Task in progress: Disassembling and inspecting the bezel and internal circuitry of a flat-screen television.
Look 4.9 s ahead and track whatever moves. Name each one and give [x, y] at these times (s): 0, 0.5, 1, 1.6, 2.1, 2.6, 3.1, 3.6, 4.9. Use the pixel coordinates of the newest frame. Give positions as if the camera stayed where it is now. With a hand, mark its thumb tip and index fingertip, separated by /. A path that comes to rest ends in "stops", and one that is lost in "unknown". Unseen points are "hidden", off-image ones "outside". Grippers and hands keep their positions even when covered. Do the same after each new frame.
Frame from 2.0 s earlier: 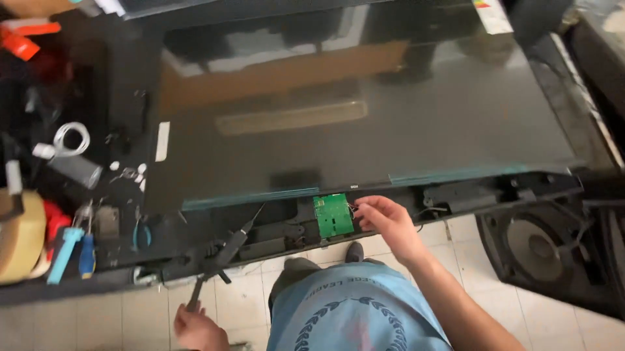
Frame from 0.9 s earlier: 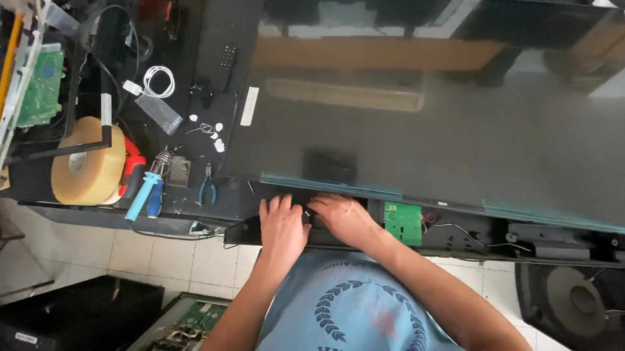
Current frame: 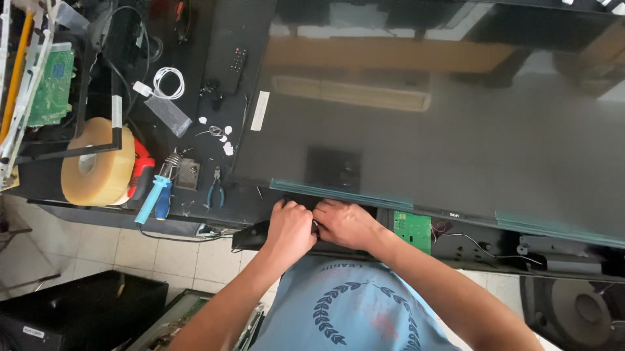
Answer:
black streaming stick with cable: [314, 225] [308, 224] [227, 245] outside outside outside outside [237, 276] [328, 223]
flat-screen TV panel: [454, 115] [454, 115] [454, 115] [454, 115] [454, 115] [454, 115] [451, 110] [458, 127] [431, 138]
left hand: [313, 237]/[305, 225] [303, 237]/[297, 227] [242, 231]/[233, 225] outside/[249, 345] outside outside outside [249, 241]/[267, 229] [344, 206]/[337, 210]
right hand: [319, 227]/[323, 221] [324, 226]/[321, 215] [328, 228]/[322, 203] [373, 292]/[361, 273] outside/[315, 347] [357, 280]/[350, 279] [381, 199]/[383, 185] [388, 210]/[390, 201] [443, 211]/[457, 208]

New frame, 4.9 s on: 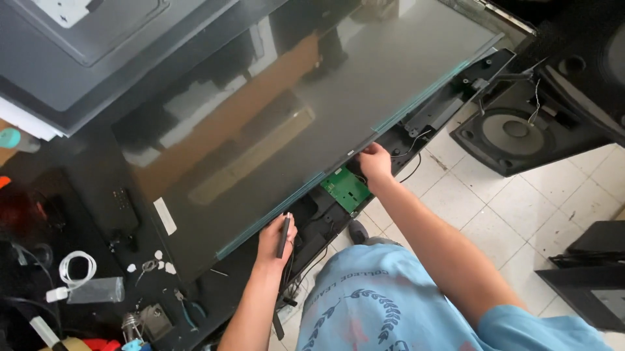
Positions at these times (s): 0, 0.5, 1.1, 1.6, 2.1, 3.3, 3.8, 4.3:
flat-screen TV panel: [298, 122] [306, 112] [314, 113] [315, 112] [314, 114] [327, 106] [322, 112] [319, 107]
left hand: [289, 217]/[286, 224] [289, 219]/[284, 219] [288, 219]/[289, 218] [288, 218]/[289, 214] [287, 219]/[286, 210] [292, 217]/[284, 203] [292, 217]/[285, 215] [297, 219]/[289, 217]
right hand: [351, 156]/[358, 146] [333, 149]/[341, 144] [328, 140]/[338, 132] [327, 140]/[336, 129] [331, 143]/[338, 129] [347, 153]/[349, 132] [385, 136]/[381, 138] [376, 133]/[376, 139]

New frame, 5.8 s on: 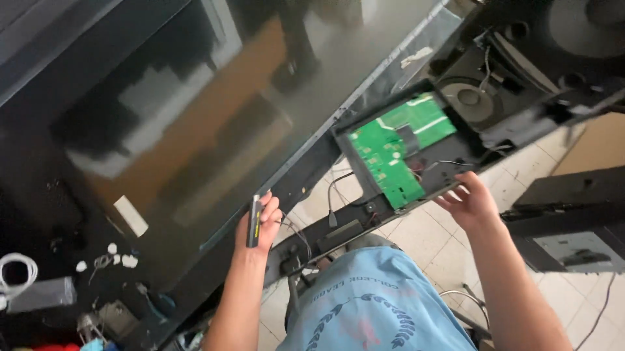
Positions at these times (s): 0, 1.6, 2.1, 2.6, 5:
black streaming stick with cable: [254, 223] [307, 314] [314, 346] [355, 323] outside
black TV rear cover with green circuit board: [420, 175] hidden hidden [484, 134] outside
flat-screen TV panel: [229, 93] [241, 134] stops
left hand: [270, 198]/[258, 206] [304, 278]/[320, 266] [291, 319]/[313, 300] [345, 269]/[331, 239] outside

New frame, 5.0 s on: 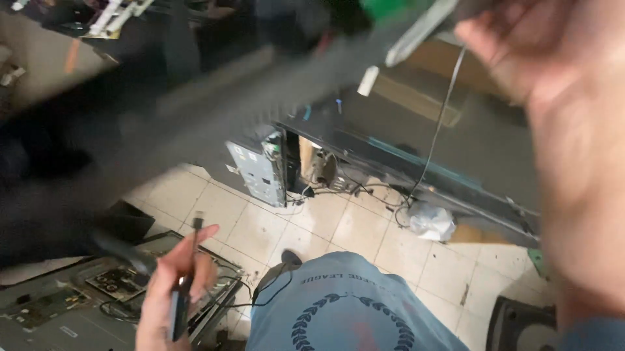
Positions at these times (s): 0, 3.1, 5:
black streaming stick with cable: [179, 307] [238, 255] [266, 329]
left hand: [167, 259]/[220, 228] [231, 229]/[238, 224] [278, 331]/[282, 322]

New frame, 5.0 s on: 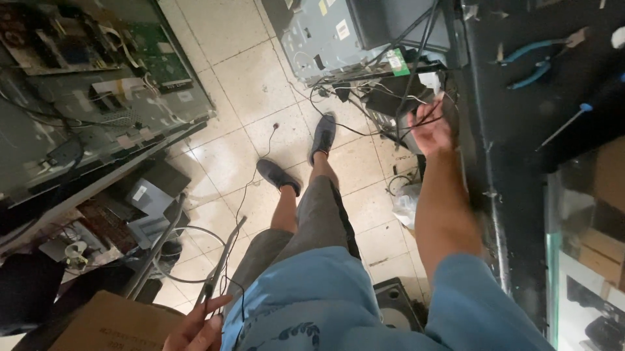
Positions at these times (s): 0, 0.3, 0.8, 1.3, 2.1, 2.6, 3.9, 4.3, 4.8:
black streaming stick with cable: [207, 297] [212, 317] outside outside outside hidden hidden outside outside
left hand: [221, 318]/[231, 297] [221, 314]/[235, 293] outside/[217, 328] unknown
right hand: [437, 105]/[434, 103] [414, 133]/[418, 121] [325, 206]/[329, 180] [211, 342]/[214, 337] outside outside unknown

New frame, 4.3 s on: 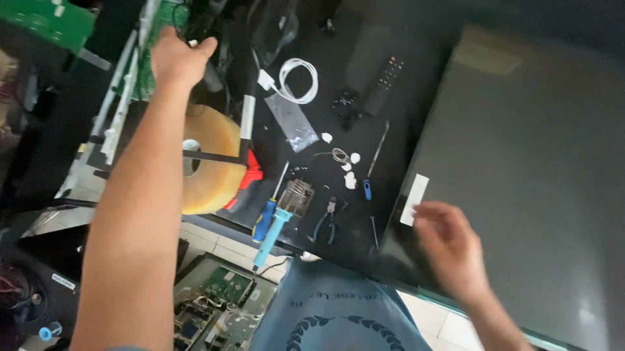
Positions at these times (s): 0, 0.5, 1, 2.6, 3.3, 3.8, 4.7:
black streaming stick with cable: [198, 51] [217, 91] [217, 91] hidden hidden hidden hidden
thin blue precision screwdriver: [371, 210] [374, 221] [336, 228] hidden hidden hidden [316, 194]
left hand: [208, 36]/[173, 31] [191, 144]/[175, 121] [238, 335]/[243, 315] outside outside outside [341, 261]/[337, 250]
right hand: [415, 223]/[415, 206] [361, 187]/[369, 178] [340, 183]/[361, 176] outside/[277, 339] outside outside outside/[434, 347]

